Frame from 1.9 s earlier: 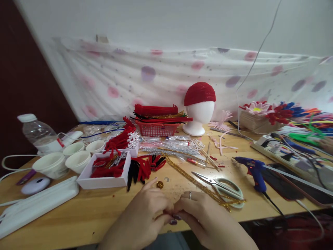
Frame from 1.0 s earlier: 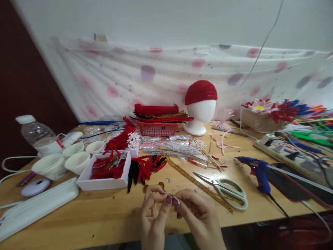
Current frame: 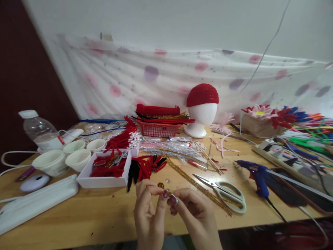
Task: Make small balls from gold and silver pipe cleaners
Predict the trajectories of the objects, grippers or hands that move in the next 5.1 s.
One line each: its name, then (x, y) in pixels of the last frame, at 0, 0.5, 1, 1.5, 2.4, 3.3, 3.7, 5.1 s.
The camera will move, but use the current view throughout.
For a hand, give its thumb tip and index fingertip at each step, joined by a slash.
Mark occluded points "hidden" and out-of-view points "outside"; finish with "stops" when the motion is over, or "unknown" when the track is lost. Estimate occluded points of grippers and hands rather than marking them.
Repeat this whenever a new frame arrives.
gold pipe cleaner coil: (169, 194) (167, 199) (167, 203) (170, 205) (167, 195) (169, 208) (167, 196) (173, 195)
left hand: (163, 190)/(165, 201) (161, 194)/(163, 205) (158, 202)/(164, 206) (162, 205)/(168, 210) (166, 196)/(164, 208) (170, 213)/(167, 215) (167, 194)/(163, 202) (175, 197)/(172, 205)
right hand: (173, 195)/(170, 202) (171, 199)/(170, 210) (170, 201)/(169, 208) (173, 206)/(171, 214) (172, 192)/(169, 202) (177, 207)/(171, 213) (170, 195)/(167, 206) (175, 195)/(176, 200)

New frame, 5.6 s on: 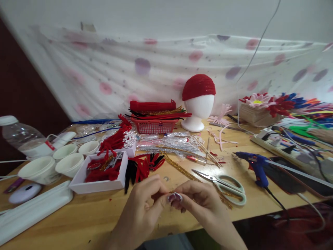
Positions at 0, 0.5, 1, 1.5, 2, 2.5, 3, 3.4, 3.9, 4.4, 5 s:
gold pipe cleaner coil: (172, 194) (172, 207) (170, 192) (170, 206) (161, 197) (168, 212) (160, 203) (158, 211) (159, 203) (163, 198) (160, 202)
left hand: (170, 192)/(168, 208) (172, 207)/(169, 219) (165, 191)/(167, 210) (169, 204)/(162, 217) (157, 193)/(161, 207) (168, 212)/(159, 226) (159, 200)/(160, 214) (156, 210)/(153, 223) (162, 202)/(158, 217) (154, 198)/(159, 212) (155, 202)/(161, 214)
right hand: (174, 195)/(172, 199) (171, 208)/(173, 213) (172, 191)/(170, 198) (166, 209)/(171, 211) (164, 195)/(163, 199) (174, 212)/(167, 219) (162, 199)/(161, 208) (168, 208)/(159, 214) (164, 202)/(161, 208) (167, 197)/(162, 204) (162, 205)/(160, 209)

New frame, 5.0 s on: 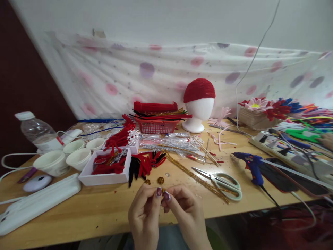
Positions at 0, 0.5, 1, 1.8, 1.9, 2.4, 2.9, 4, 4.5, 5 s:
gold pipe cleaner coil: (163, 192) (171, 209) (167, 186) (167, 189) (166, 186) (172, 200) (166, 185) (169, 204) (165, 193) (170, 197)
left hand: (159, 192)/(164, 202) (166, 210)/(162, 215) (164, 180)/(164, 191) (166, 181)/(163, 200) (162, 179)/(163, 199) (176, 194)/(164, 210) (163, 182)/(163, 198) (166, 196)/(161, 222) (158, 193)/(165, 204) (169, 198)/(165, 207)
right hand: (165, 194)/(163, 199) (177, 210)/(172, 215) (170, 183)/(169, 191) (169, 183)/(169, 190) (168, 182)/(166, 191) (172, 200)/(175, 199) (168, 184)/(167, 191) (168, 195)/(173, 201) (165, 190)/(164, 194) (166, 198)/(169, 201)

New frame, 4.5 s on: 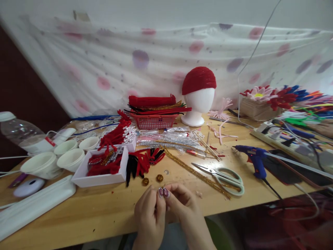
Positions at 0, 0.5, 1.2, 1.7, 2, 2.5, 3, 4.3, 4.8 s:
gold pipe cleaner coil: (163, 193) (169, 198) (164, 188) (170, 198) (170, 189) (168, 184) (162, 182) (172, 183) (165, 182)
left hand: (157, 193)/(164, 205) (168, 198)/(164, 208) (158, 183)/(161, 196) (173, 202)/(160, 207) (175, 183)/(166, 195) (167, 180)/(165, 188) (163, 179)/(160, 186) (179, 180)/(169, 192) (168, 179)/(162, 179)
right hand: (163, 191)/(163, 193) (165, 200)/(168, 202) (166, 184)/(165, 186) (169, 201)/(167, 203) (171, 187)/(170, 190) (169, 186)/(168, 183) (168, 189)/(163, 180) (172, 188)/(168, 184) (170, 187)/(165, 178)

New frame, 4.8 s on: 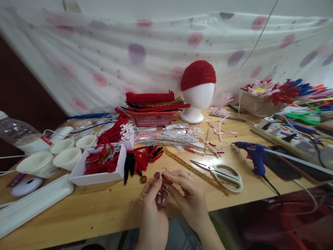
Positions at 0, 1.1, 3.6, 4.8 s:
gold pipe cleaner coil: (162, 180) (176, 184) (166, 179) (167, 180)
blue hot glue gun: (254, 153) (254, 153) (213, 195) (208, 201)
left hand: (164, 177)/(159, 177) (178, 186)/(168, 192) (166, 176)/(162, 174) (165, 178)/(164, 177)
right hand: (167, 184)/(162, 176) (171, 190)/(167, 187) (217, 207)/(208, 205) (207, 215)/(201, 201)

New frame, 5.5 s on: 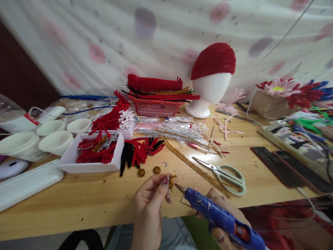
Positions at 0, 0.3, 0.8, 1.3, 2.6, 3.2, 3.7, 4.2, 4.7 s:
gold pipe cleaner coil: (171, 182) (171, 182) (171, 182) (173, 184) (173, 186) (174, 188) (173, 191) (164, 184) (153, 186)
blue hot glue gun: (220, 215) (219, 215) (217, 217) (219, 214) (215, 221) (212, 227) (277, 178) (255, 155) (266, 154)
left hand: (170, 179)/(166, 175) (170, 179)/(167, 176) (171, 179)/(167, 176) (174, 179)/(171, 177) (174, 180)/(171, 181) (176, 182)/(173, 183) (174, 187)/(172, 187) (165, 184)/(162, 182) (154, 186)/(149, 181)
right hand: (218, 236)/(203, 221) (217, 234)/(208, 228) (216, 239)/(205, 225) (213, 229)/(202, 216) (208, 239)/(208, 222) outside/(208, 228) (249, 173)/(249, 174) (245, 162)/(252, 167) (225, 141)/(218, 138)

